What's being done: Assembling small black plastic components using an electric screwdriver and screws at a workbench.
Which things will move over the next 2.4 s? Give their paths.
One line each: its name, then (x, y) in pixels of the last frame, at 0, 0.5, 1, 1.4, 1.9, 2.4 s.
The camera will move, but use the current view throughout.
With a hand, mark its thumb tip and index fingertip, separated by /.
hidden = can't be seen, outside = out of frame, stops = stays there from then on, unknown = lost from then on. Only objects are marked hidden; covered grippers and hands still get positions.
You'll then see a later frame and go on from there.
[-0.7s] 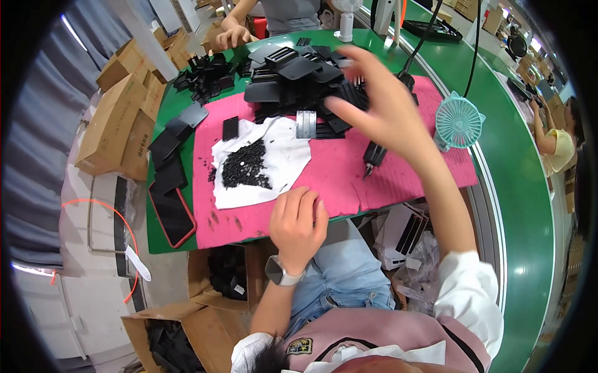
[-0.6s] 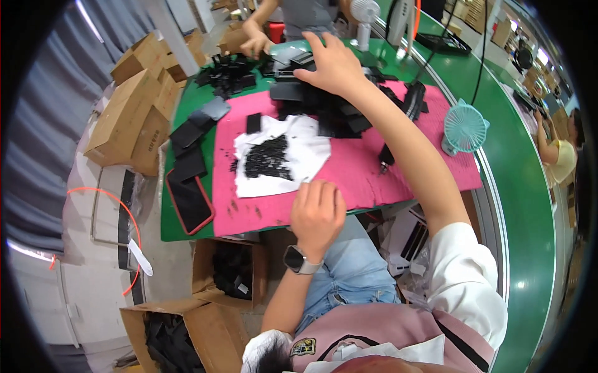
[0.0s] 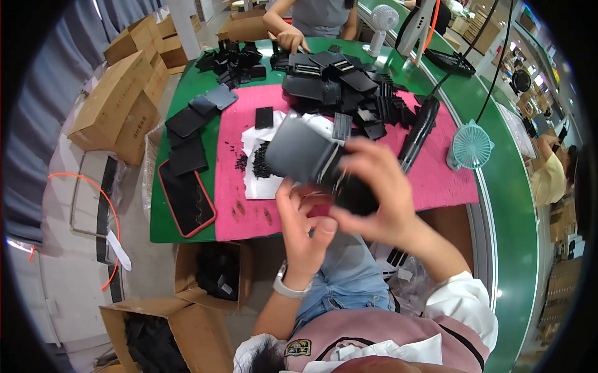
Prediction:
black hinged phone stand: (324, 169) (326, 206) (321, 209) (325, 214) (341, 194) (343, 192)
small black cover plate: hidden (365, 114) (368, 126) (337, 215) (342, 191) (346, 188)
black electric screwdriver: (418, 133) (418, 133) (418, 133) (418, 133) (418, 133) (405, 130)
left hand: (333, 219)/(297, 176) (322, 213)/(316, 193) (313, 209)/(312, 193) (322, 212)/(319, 194) (277, 148)/(271, 144) (280, 141)/(276, 141)
right hand: (343, 206)/(351, 162) (363, 115)/(369, 104) (377, 138)/(383, 126) (345, 226)/(346, 209) (358, 198)/(361, 182) (400, 117)/(419, 109)

